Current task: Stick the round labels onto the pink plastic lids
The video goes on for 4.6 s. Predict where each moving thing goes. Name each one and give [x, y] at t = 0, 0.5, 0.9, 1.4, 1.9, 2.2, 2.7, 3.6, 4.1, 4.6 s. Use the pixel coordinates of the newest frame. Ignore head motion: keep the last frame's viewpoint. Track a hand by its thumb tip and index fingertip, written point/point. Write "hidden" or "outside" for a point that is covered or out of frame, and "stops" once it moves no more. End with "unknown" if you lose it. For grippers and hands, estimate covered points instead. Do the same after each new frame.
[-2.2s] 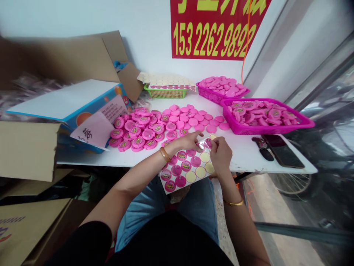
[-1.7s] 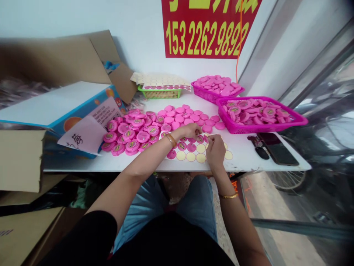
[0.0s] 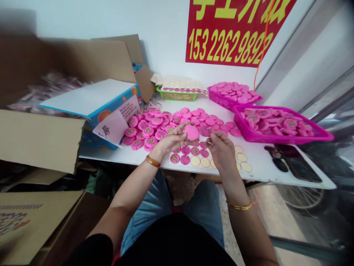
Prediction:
sheet of round labels: [207, 157] [207, 157] [207, 157] [207, 157] [207, 157] [207, 157] [207, 157] [206, 170] [207, 165] [206, 160]
pink plastic lid: [191, 132] [183, 133] [188, 135] [188, 136] [190, 137] [191, 138] [197, 147] [203, 143] [206, 140] [206, 138]
round pink label: [205, 132] [195, 134] [190, 136] [190, 137] [190, 138] [191, 138] [197, 147] hidden hidden hidden
round pink label with yellow logo: hidden hidden hidden hidden hidden hidden hidden [207, 157] [215, 149] [214, 147]
left hand: [188, 135]/[192, 128] [178, 131]/[184, 132] [183, 135]/[189, 129] [185, 138]/[191, 128] [187, 140]/[192, 129] [188, 141]/[192, 130] [192, 149]/[196, 142] [205, 160]/[203, 152] [212, 153]/[210, 149] [212, 151]/[212, 148]
right hand: [212, 136]/[214, 134] [202, 136]/[203, 136] [197, 138]/[200, 139] [195, 138]/[197, 139] [196, 139]/[198, 140] [197, 139]/[199, 141] [201, 147]/[207, 144] [225, 186]/[215, 172] [218, 146]/[216, 142] [218, 144]/[217, 142]

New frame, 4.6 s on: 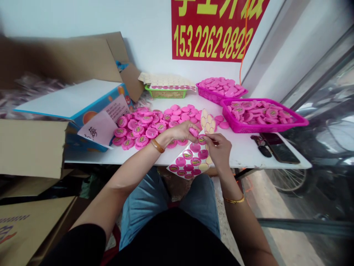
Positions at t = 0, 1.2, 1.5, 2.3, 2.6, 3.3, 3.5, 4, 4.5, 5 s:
sheet of round labels: [197, 153] [196, 153] [193, 151] [193, 147] [191, 148] [187, 146] [186, 146] [178, 130] stops
pink plastic lid: [194, 132] [190, 136] hidden hidden hidden hidden hidden [169, 110] [164, 130] [167, 132]
round pink label with yellow logo: [202, 140] [203, 137] [203, 135] [205, 135] [203, 134] [203, 135] [202, 135] [193, 130] [183, 129] [180, 129]
left hand: [200, 144]/[200, 140] [195, 146]/[195, 140] [195, 140]/[191, 136] [196, 137]/[193, 134] [193, 136]/[190, 133] [191, 135]/[189, 132] [188, 135]/[184, 130] [175, 108]/[174, 112] [162, 122]/[166, 125] [161, 131]/[163, 128]
right hand: [205, 136]/[205, 135] [208, 136]/[206, 137] [209, 137]/[208, 136] [210, 138]/[208, 136] [209, 137]/[208, 136] [204, 142]/[200, 139] [208, 139]/[206, 138] [199, 130]/[201, 132] [190, 129]/[191, 130] [185, 133]/[188, 131]

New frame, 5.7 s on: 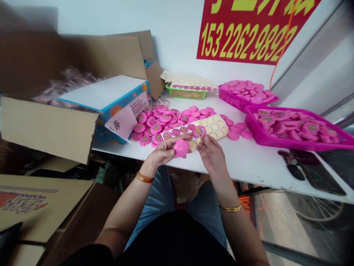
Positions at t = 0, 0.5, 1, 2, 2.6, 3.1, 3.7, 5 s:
pink plastic lid: [181, 148] [177, 150] [180, 153] [181, 151] [180, 136] [186, 140] [188, 141] hidden
round pink label with yellow logo: [199, 132] [196, 133] [194, 132] [195, 139] [195, 139] [188, 141] [189, 141] hidden
left hand: [175, 153]/[187, 142] [174, 158]/[186, 141] [176, 161]/[189, 140] [178, 158]/[189, 143] [175, 137]/[177, 137] [181, 140]/[189, 138] [182, 141]/[191, 138] [188, 131]/[187, 123]
right hand: [205, 138]/[207, 137] [202, 138]/[204, 137] [201, 139]/[202, 138] [202, 137]/[201, 139] [203, 139]/[202, 139] [193, 141]/[195, 141] [194, 141]/[195, 141] [203, 146]/[202, 143]

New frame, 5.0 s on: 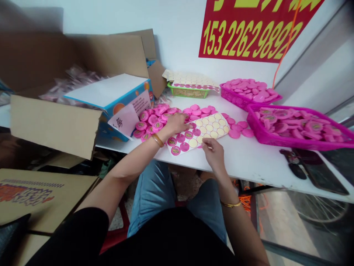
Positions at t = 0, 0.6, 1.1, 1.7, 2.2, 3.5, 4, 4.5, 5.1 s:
sheet of round labels: [198, 133] [205, 147] [210, 151] [209, 151] [209, 148] [203, 152] stops
pink plastic lid: hidden hidden hidden hidden hidden [179, 125] [178, 136] [184, 135] [185, 136]
round pink label: hidden [211, 133] [217, 137] [212, 138] hidden [203, 130] [191, 133] [197, 133] [195, 135]
left hand: [189, 129]/[188, 121] [214, 140]/[209, 139] [224, 142]/[215, 142] [216, 131]/[205, 134] [215, 129]/[206, 132] [175, 123]/[182, 117] [172, 133]/[177, 125] [178, 131]/[186, 124] [181, 135]/[187, 132]
right hand: [203, 143]/[203, 141] [218, 133]/[215, 131] [225, 138]/[221, 137] [217, 140]/[215, 137] [216, 141]/[214, 140] [210, 132]/[212, 132] [200, 134]/[201, 133] [202, 134]/[204, 134] [200, 136]/[202, 137]

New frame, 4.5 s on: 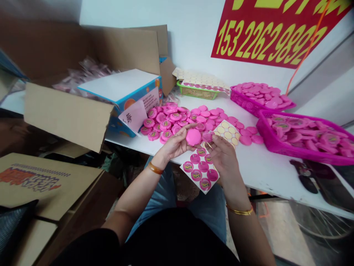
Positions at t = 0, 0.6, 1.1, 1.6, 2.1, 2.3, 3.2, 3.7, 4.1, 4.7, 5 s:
sheet of round labels: [210, 156] [210, 156] [210, 156] [210, 156] [210, 156] [210, 156] [210, 156] [213, 155] [221, 168] [222, 165] [222, 163]
pink plastic lid: [194, 137] [194, 138] [195, 138] [196, 139] [198, 139] [198, 139] [200, 144] [185, 153] [204, 155] [209, 151] [212, 147]
round pink label: [207, 136] [205, 138] [198, 139] [197, 140] [198, 140] [199, 140] [200, 144] [185, 153] [194, 152] [209, 151] [212, 147]
round pink label with yellow logo: [201, 151] [201, 151] hidden hidden hidden hidden hidden [202, 155] [212, 167] [220, 164] [222, 161]
left hand: [188, 131]/[196, 126] [190, 136]/[196, 134] [191, 135]/[196, 137] [193, 137]/[197, 137] [196, 136]/[200, 136] [196, 137]/[199, 137] [197, 141]/[199, 143] [194, 157]/[190, 156] [214, 165]/[208, 159] [217, 164]/[215, 157] [224, 159]/[220, 154]
right hand: [213, 137]/[215, 137] [211, 139]/[213, 140] [204, 141]/[206, 140] [203, 140]/[206, 141] [205, 140]/[207, 141] [205, 139]/[206, 141] [209, 139]/[215, 140] [208, 176]/[211, 162] [223, 172]/[220, 167] [223, 161]/[221, 158] [228, 159]/[226, 156]

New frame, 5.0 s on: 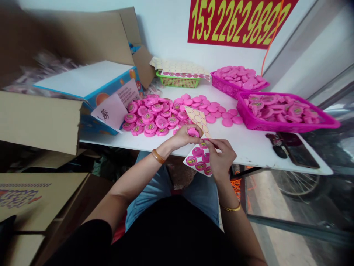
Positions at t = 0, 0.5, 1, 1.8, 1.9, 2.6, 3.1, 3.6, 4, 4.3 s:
sheet of round labels: [201, 144] [199, 137] [193, 141] stops
pink plastic lid: [194, 132] [191, 123] [176, 110] [169, 121] [169, 122] [179, 122] stops
round pink label with yellow logo: [204, 143] [201, 138] [195, 129] [189, 128] [188, 128] [181, 123] [181, 123] [182, 122] [181, 123] [179, 124]
left hand: [205, 141]/[202, 137] [201, 129]/[197, 130] [183, 111]/[184, 115] [163, 118]/[172, 117] [163, 119]/[170, 116] [176, 125]/[175, 112] stops
right hand: [208, 141]/[208, 138] [207, 141]/[204, 139] [201, 130]/[202, 131] [195, 128]/[197, 129] [193, 128]/[196, 128] [185, 124]/[187, 125] [186, 124]/[187, 125] [186, 124]/[188, 124] [187, 124]/[186, 123] [183, 125]/[185, 126]

